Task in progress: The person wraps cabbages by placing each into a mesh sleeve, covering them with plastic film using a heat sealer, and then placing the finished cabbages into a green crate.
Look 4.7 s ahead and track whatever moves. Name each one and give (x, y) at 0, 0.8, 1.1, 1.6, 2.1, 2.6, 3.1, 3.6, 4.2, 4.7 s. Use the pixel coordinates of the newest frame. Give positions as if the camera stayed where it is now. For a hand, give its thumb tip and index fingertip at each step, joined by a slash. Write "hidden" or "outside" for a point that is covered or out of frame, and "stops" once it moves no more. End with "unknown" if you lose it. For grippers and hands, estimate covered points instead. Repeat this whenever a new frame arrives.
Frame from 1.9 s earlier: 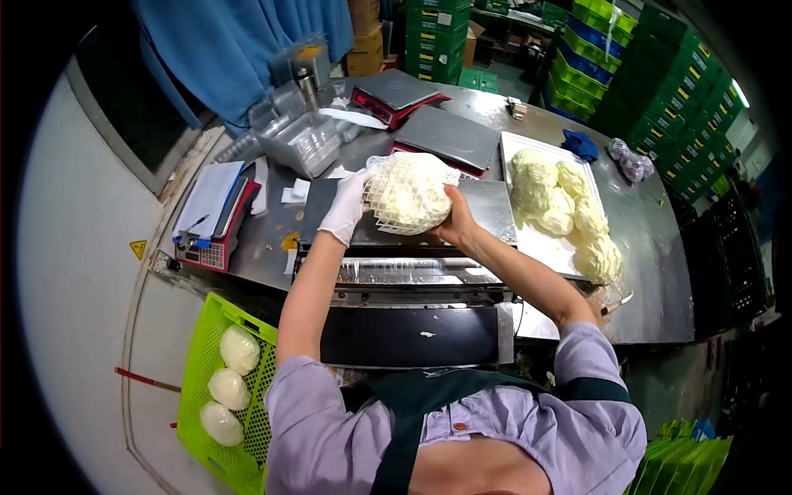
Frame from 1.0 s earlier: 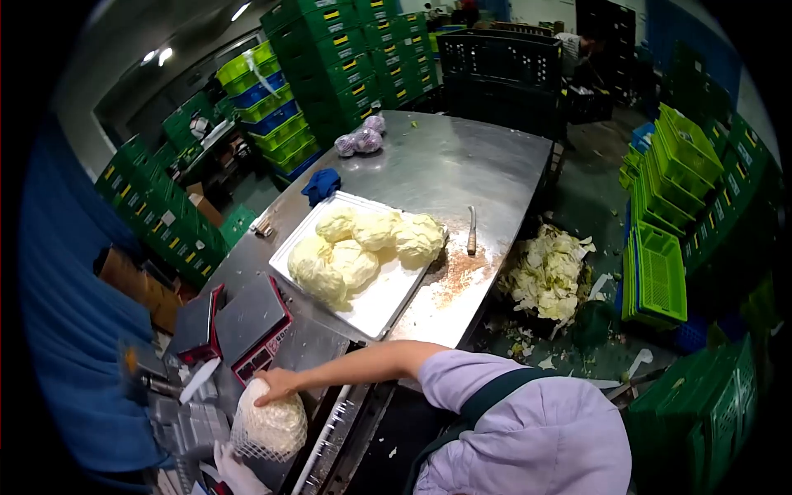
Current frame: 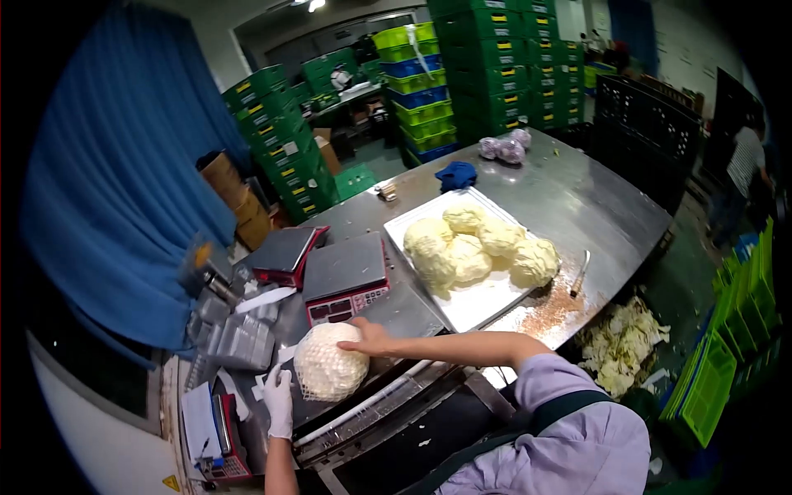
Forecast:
pale round cabbage: (332, 360) (323, 364) (323, 364) (322, 362) (344, 418) (398, 473) (413, 468) (448, 460) (474, 493) (472, 480)
white foam mesh sleeve: (321, 368) (318, 374) (318, 374) (321, 369) (345, 424) (400, 477) (413, 473) (450, 465) outside (476, 483)
clear plastic film sheet: hidden (369, 421) (296, 392) (378, 362) (366, 409) (411, 453) (441, 450) (452, 434) (477, 446) (469, 466)
left hand: (287, 373)/(282, 369) (315, 460)/(316, 460) (220, 407)/(223, 408) (339, 402)/(302, 356) (363, 456)/(322, 411) (361, 465)/(398, 466) (354, 489)/outside (412, 457)/(417, 456) (453, 461)/(469, 452) (428, 460)/(434, 446)
right hand: (339, 346)/(352, 322) (435, 386)/(429, 393) (357, 304)/(345, 306) (367, 372)/(347, 317) (400, 419)/(374, 367) (413, 437)/(431, 465) (476, 414)/(491, 432) (475, 412)/(486, 417) (393, 411)/(420, 408) (407, 455)/(406, 450)

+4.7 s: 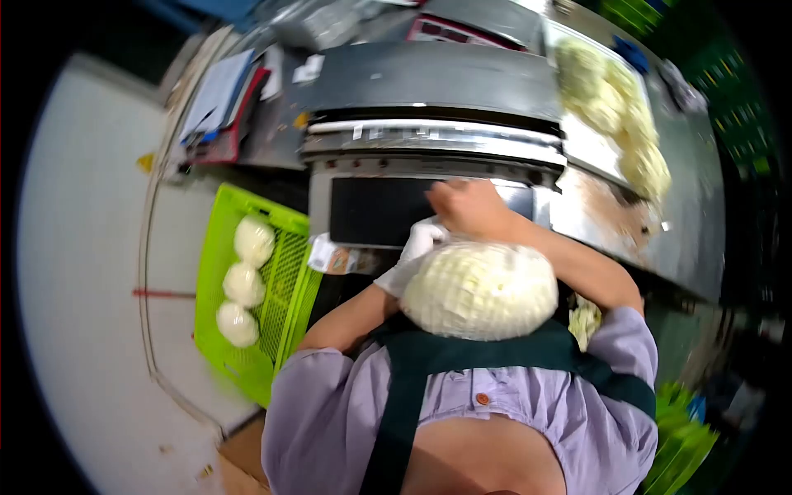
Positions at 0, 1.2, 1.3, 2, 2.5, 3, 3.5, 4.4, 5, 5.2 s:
pale round cabbage: (479, 291) (264, 266) (276, 260) (285, 267) stops
white foam mesh sleeve: (471, 297) (265, 271) (277, 265) (285, 270) stops
clear plastic film sheet: (476, 272) (264, 266) (277, 260) (285, 268) stops
pale yellow cabbage: (579, 74) (579, 74) (579, 74) (579, 74) (579, 74) (585, 62) (508, 17) (519, 22) stops
white foam mesh sleeve: hidden hidden hidden hidden hidden hidden (383, 30) outside (525, 149) (568, 148)
left hand: (450, 231)/(466, 222) (241, 282)/(254, 270) (253, 273)/(265, 262) (247, 273)/(246, 268) (248, 207)/(250, 200) (258, 176)/(261, 170) (327, 40)/(326, 39) outside (537, 77)/(533, 66) (537, 67)/(535, 68)
right hand: (439, 207)/(444, 201) (417, 255)/(427, 262) (420, 257)/(429, 266) (520, 206)/(521, 208) (610, 106)/(625, 98) (593, 57)/(605, 65) (526, 7)/(522, 14) (537, 28)/(535, 15) (536, 43)/(529, 26) (558, 42)/(554, 27)

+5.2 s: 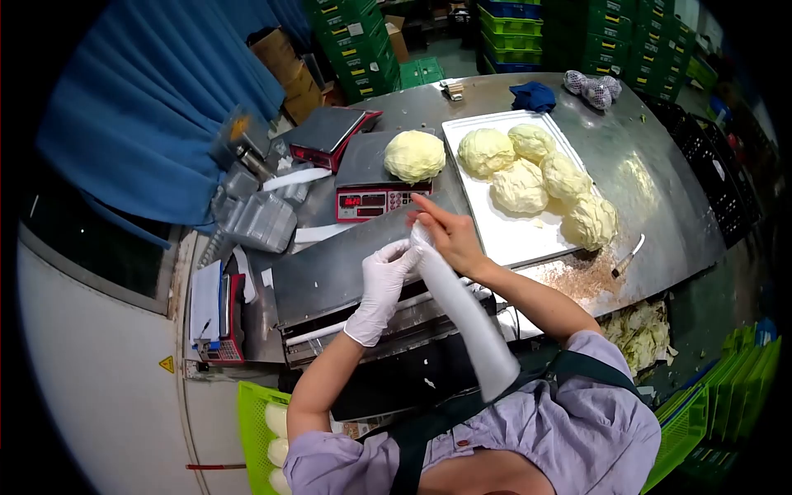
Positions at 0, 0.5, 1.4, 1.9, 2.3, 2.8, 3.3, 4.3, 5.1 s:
pale yellow cabbage: (415, 157) (415, 157) (412, 154) (349, 224) (339, 380) (339, 409) (354, 407) (366, 407) (396, 390)
white foam mesh sleeve: (468, 312) (400, 233) (409, 162) (375, 276) (370, 425) (354, 444) (367, 450) (379, 442) (399, 426)
left hand: (416, 248)/(419, 245) (369, 164)/(387, 173) (384, 152)/(377, 158) (319, 276)/(332, 248) (292, 395)/(310, 361) (294, 418)/(322, 388) (302, 418)/(335, 390) (349, 400)/(367, 384) (377, 385)/(385, 371)
right hand: (422, 214)/(416, 193) (427, 236)/(422, 229) (442, 159)/(438, 164) (413, 220)/(399, 190) (419, 432)/(421, 418) (384, 453)/(368, 456) (392, 455)/(379, 453) (391, 410)/(375, 386) (430, 391)/(426, 365)

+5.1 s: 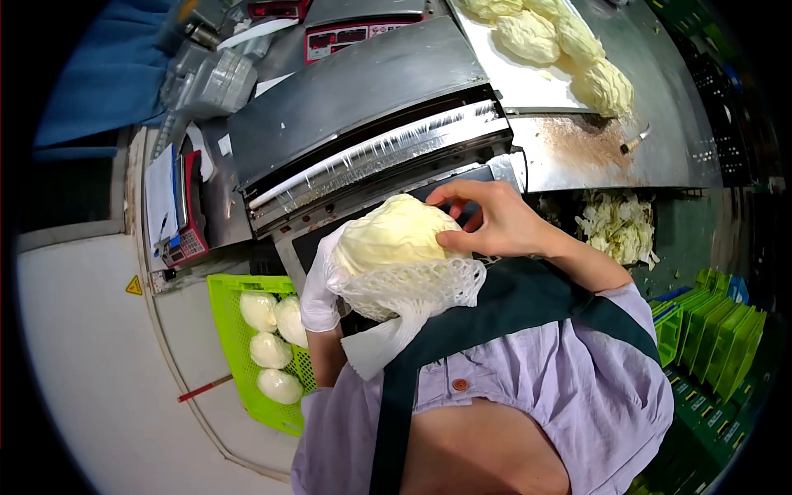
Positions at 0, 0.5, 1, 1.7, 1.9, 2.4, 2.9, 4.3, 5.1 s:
pale yellow cabbage: (398, 243) (400, 257) (431, 294) (517, 256) (520, 254) (521, 262) (503, 248) (520, 243) (534, 231)
white foam mesh sleeve: (405, 295) (398, 301) (419, 337) (486, 308) (492, 305) (494, 315) (506, 289) (518, 284) (525, 277)
left hand: (371, 239)/(378, 220) (363, 246)/(379, 221) (393, 268)/(406, 256) (473, 246)/(471, 233) (479, 249)/(475, 233) (489, 255)/(478, 233) (501, 248)/(486, 223) (512, 260)/(484, 219) (524, 255)/(501, 209)
right hand: (448, 240)/(439, 203) (452, 278)/(455, 247) (481, 314)/(489, 283) (579, 269)/(583, 241) (579, 270)/(584, 240) (577, 279)/(584, 263) (590, 249)/(591, 232) (638, 180)/(634, 205) (568, 237)/(560, 199)

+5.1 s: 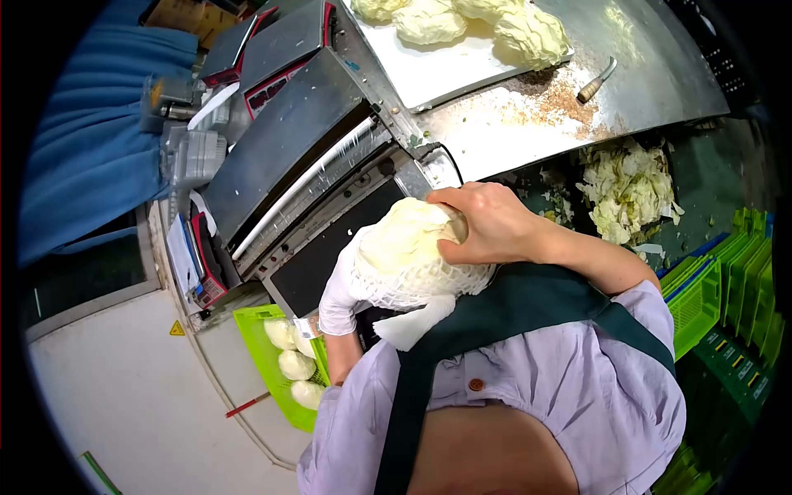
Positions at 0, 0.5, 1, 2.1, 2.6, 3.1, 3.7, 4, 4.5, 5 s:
pale yellow cabbage: (411, 244) (417, 241) (418, 236) (421, 249) (416, 242) (415, 248) (407, 245) (412, 262) (400, 255) (412, 266)
white foam mesh sleeve: (416, 290) (420, 285) (423, 276) (420, 287) (417, 290) (415, 291) (414, 288) (413, 301) (407, 300) (412, 307)
left hand: (394, 272)/(390, 225) (396, 265)/(394, 225) (393, 237)/(401, 216) (386, 237)/(398, 217) (388, 235)/(400, 216) (384, 246)/(389, 221) (379, 230)/(393, 217) (361, 231)/(378, 230) (360, 232)/(383, 226) (357, 256)/(380, 233)
right hand: (449, 242)/(438, 200) (470, 213)/(451, 199) (437, 233)/(446, 203) (591, 203)/(597, 179) (458, 269)/(458, 241) (520, 227)/(519, 215) (462, 262)/(461, 248) (529, 171)/(532, 166) (455, 276)/(446, 257) (518, 218)/(525, 193)

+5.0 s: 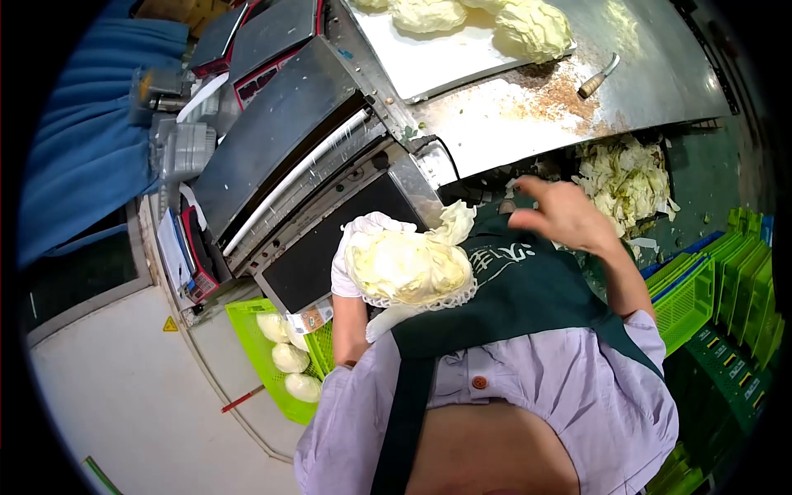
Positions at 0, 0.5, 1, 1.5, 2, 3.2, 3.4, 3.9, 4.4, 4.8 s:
pale yellow cabbage: (408, 266) (412, 262) (425, 233) (446, 255) (461, 223) (500, 246) (485, 244) (487, 230) (489, 221) (504, 207)
white foam mesh sleeve: (408, 308) (412, 304) (423, 277) (427, 300) (443, 264) (414, 216) (394, 227) (402, 215) (408, 201) (400, 207)
left hand: (351, 256)/(376, 232) (356, 250)/(382, 229) (373, 221)/(399, 199) (395, 256)/(415, 224) (404, 220)/(429, 183) (458, 200)/(468, 196) (453, 203)/(467, 195) (434, 177)/(463, 167) (439, 177)/(449, 158) (437, 184)/(438, 164)
right hand: (518, 218)/(525, 191) (565, 160)/(582, 157) (475, 258)/(478, 248) (578, 179)/(575, 177) (493, 276)/(477, 200) (548, 199)/(537, 189) (603, 151)/(587, 158) (524, 207)/(537, 199) (602, 144)/(608, 121) (544, 223)/(558, 195)

